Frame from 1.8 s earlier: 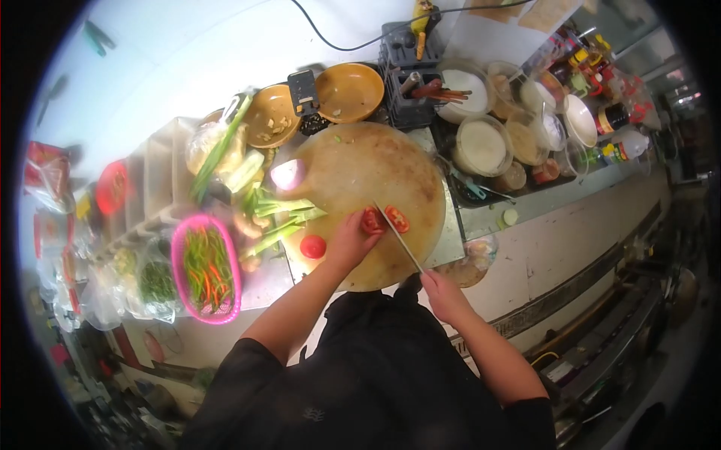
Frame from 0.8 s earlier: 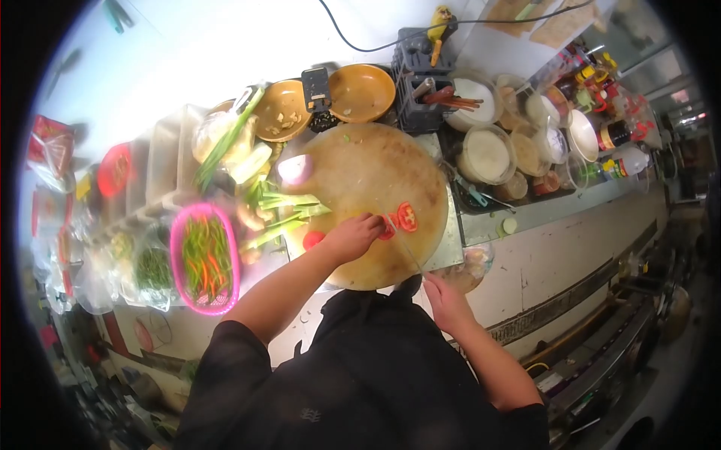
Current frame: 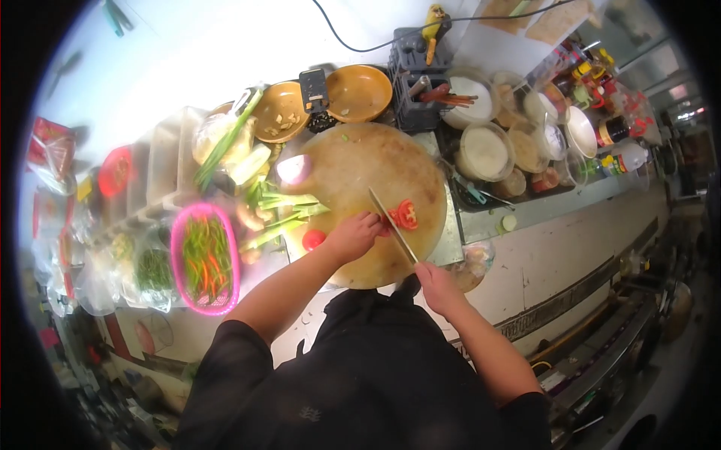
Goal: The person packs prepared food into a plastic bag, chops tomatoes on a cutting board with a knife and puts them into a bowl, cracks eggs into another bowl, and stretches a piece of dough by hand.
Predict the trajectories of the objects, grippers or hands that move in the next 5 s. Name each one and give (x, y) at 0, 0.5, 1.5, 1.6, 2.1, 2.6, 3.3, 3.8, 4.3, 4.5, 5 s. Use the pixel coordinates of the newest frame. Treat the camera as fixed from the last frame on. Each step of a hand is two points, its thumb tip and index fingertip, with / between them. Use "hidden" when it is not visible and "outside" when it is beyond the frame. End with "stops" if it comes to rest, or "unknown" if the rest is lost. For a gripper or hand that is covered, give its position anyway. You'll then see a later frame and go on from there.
steel cleaver: (398, 234) (397, 238) (398, 250) (396, 249) (445, 239) (430, 226) (421, 230) (416, 234) (426, 234) (415, 237) (387, 240)
chopped tomato pieces: (398, 218) (397, 220) (397, 219) (398, 218) (414, 205) (408, 216) (410, 212) (409, 213) (395, 223) (393, 221) (377, 223)
left hand: (371, 237)/(378, 229) (373, 245)/(377, 236) (376, 248)/(378, 243) (379, 250)/(380, 244) (412, 222)/(416, 211) (407, 225)/(413, 218) (398, 229)/(402, 222) (394, 232)/(397, 226) (371, 247)/(378, 239) (371, 247)/(373, 238) (331, 254)/(338, 242)
right hand: (418, 269)/(417, 268) (420, 274)/(418, 274) (421, 290)/(420, 286) (417, 286)/(416, 284) (462, 276)/(458, 276) (450, 261)/(447, 262) (442, 262)/(439, 263) (436, 265)/(432, 267) (429, 279)/(421, 283) (413, 268)/(402, 280) (383, 265)/(370, 271)

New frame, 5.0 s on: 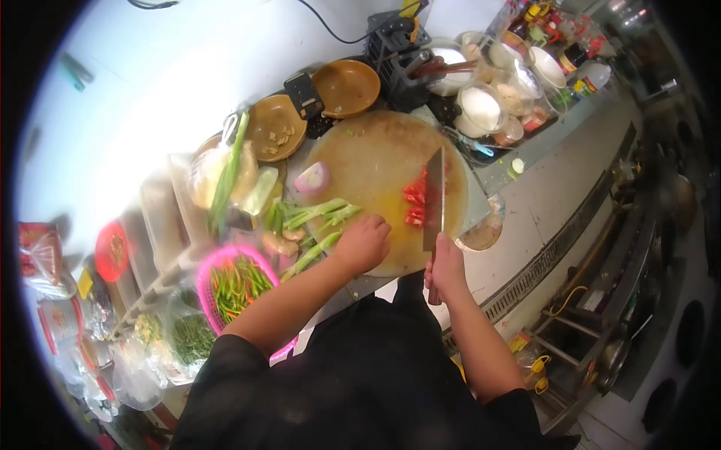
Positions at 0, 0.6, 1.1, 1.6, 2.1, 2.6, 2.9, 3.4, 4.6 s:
steel cleaver: (434, 211) (415, 220) (446, 201) (442, 223) (438, 217) (432, 231) (431, 240) (428, 235) (434, 239)
red tomato half: (362, 240) (365, 241) (363, 240) (384, 244) (370, 243) (380, 230) (382, 229) (383, 227) (383, 234)
left hand: (384, 245)/(387, 231) (366, 253)/(364, 237) (372, 249)/(358, 226) (398, 247)/(375, 243) (384, 251)/(361, 239) (389, 235)/(375, 227) (387, 229)/(376, 230) (384, 231)/(376, 234) (394, 237)/(379, 236)
right hand: (440, 235)/(427, 247) (423, 246)/(416, 259) (458, 231)/(448, 243) (487, 235)/(477, 238) (478, 237)/(473, 238) (475, 246)/(477, 254) (474, 255)/(469, 254) (469, 247)/(465, 244) (477, 250)/(478, 262)

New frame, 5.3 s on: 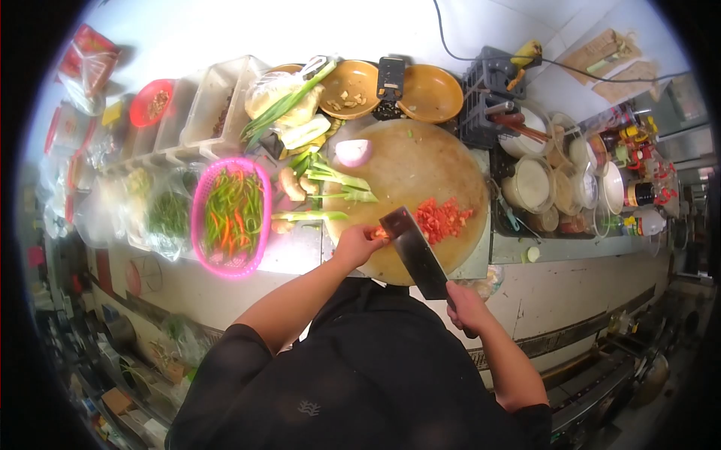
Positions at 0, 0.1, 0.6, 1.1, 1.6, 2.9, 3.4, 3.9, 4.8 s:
steel cleaver: (419, 259) (417, 254) (448, 243) (445, 258) (427, 260) (433, 263) (436, 268) (434, 266) (427, 268)
red tomato half: (382, 234) (381, 234) (390, 240) (392, 147) (391, 153) stops
left hand: (386, 242)/(378, 237) (385, 241)/(378, 236) (388, 240)/(383, 223) (404, 197)/(411, 175) (406, 243)/(402, 231) (406, 245)/(408, 238) (409, 245)/(416, 235) (408, 243)/(411, 233) (404, 248)/(405, 239)
right hand: (450, 282)/(450, 307) (449, 277)/(451, 302) (469, 276)/(463, 298) (461, 298)/(451, 313) (445, 300)/(442, 298) (446, 311)/(446, 301) (448, 301)/(443, 302) stops

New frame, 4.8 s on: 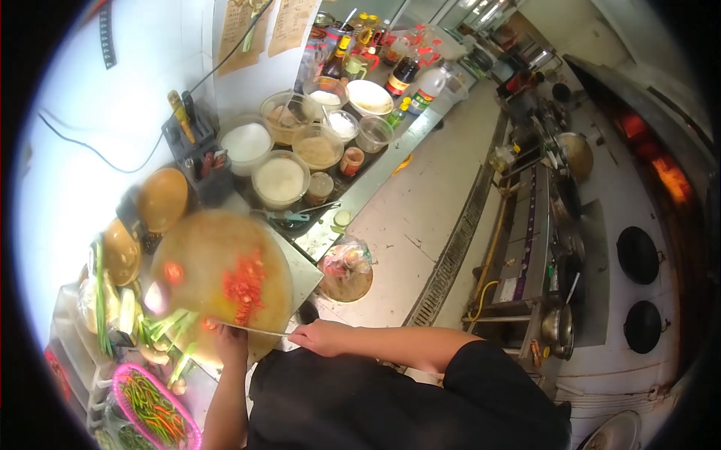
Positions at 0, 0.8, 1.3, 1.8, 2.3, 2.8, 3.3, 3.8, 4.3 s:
steel cleaver: (256, 330) (265, 332) (261, 314) (253, 322) (249, 329) (246, 331) (252, 332) (251, 338) (348, 309)
left hand: (242, 326)/(236, 320) (218, 330)/(211, 321) (227, 331)/(224, 325) (235, 323)/(230, 319) (233, 329)/(228, 323) (236, 332)/(231, 328) (240, 332)/(232, 327) (237, 331)/(231, 326) (229, 319)/(226, 322)
right hand: (292, 339)/(297, 340) (304, 337)/(312, 340) (290, 324)/(300, 329) (286, 333)/(291, 328) (281, 338)/(287, 334) (282, 339)/(287, 335) (282, 337)/(290, 335) (285, 351)/(290, 345) (383, 328)/(383, 311)

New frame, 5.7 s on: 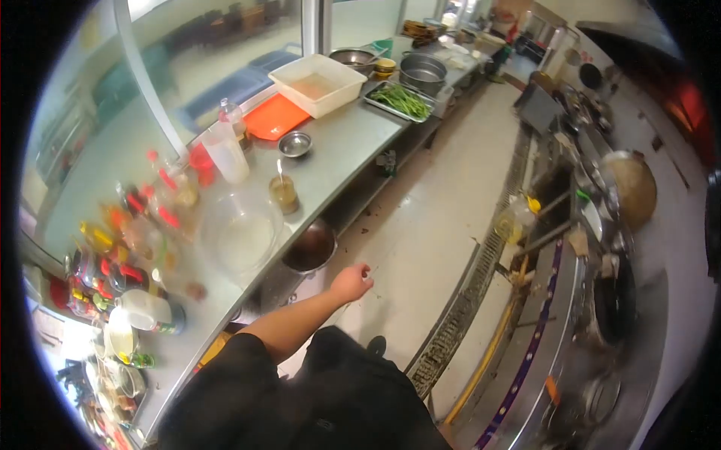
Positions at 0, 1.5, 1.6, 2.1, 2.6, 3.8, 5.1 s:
steel cleaver: hidden (335, 355) (296, 398) outside hidden outside outside
small steel bowl: (295, 144) outside outside hidden hidden hidden hidden
left hand: (371, 284)/(367, 273) outside outside outside unknown
right hand: (428, 423)/(428, 429) (361, 356)/(360, 346) (321, 398)/(321, 388) outside unknown

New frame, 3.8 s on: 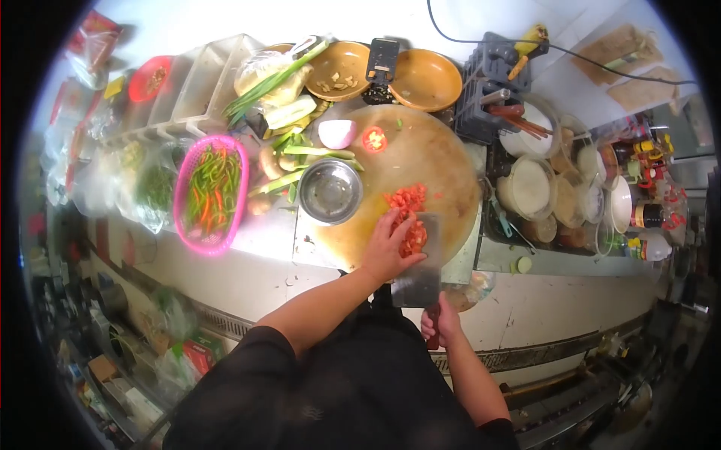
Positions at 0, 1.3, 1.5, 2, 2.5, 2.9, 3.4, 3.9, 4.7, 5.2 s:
steel cleaver: (417, 268) (420, 238) (403, 265) (423, 238) (451, 265) (404, 264) (393, 264) (393, 259) (389, 254) (386, 255)
chopped tomato pieces: (410, 223) (328, 190) (328, 190) (332, 190) (419, 192) stops
small steel bowl: (330, 191) (330, 191) (330, 191) (328, 192) (419, 194) stops
green onion stalk piece: (321, 152) (321, 152) (321, 152) (321, 152) (330, 159) (377, 226) (386, 229) (386, 228) hidden hidden
left hand: (422, 260)/(413, 219) (416, 218)/(403, 193) (401, 240)/(390, 220) (313, 188)/(310, 182) (340, 176)/(334, 161) (359, 231)/(367, 221) (367, 243)/(376, 235) stops
right hand: (443, 291)/(432, 323) (449, 263)/(441, 295) (429, 291)/(423, 323) (447, 282)/(432, 305) (466, 311)/(455, 328) (425, 311)/(422, 305) (417, 314)/(425, 304) (413, 304)/(418, 290) (401, 297)/(405, 294) (396, 298)/(402, 300)

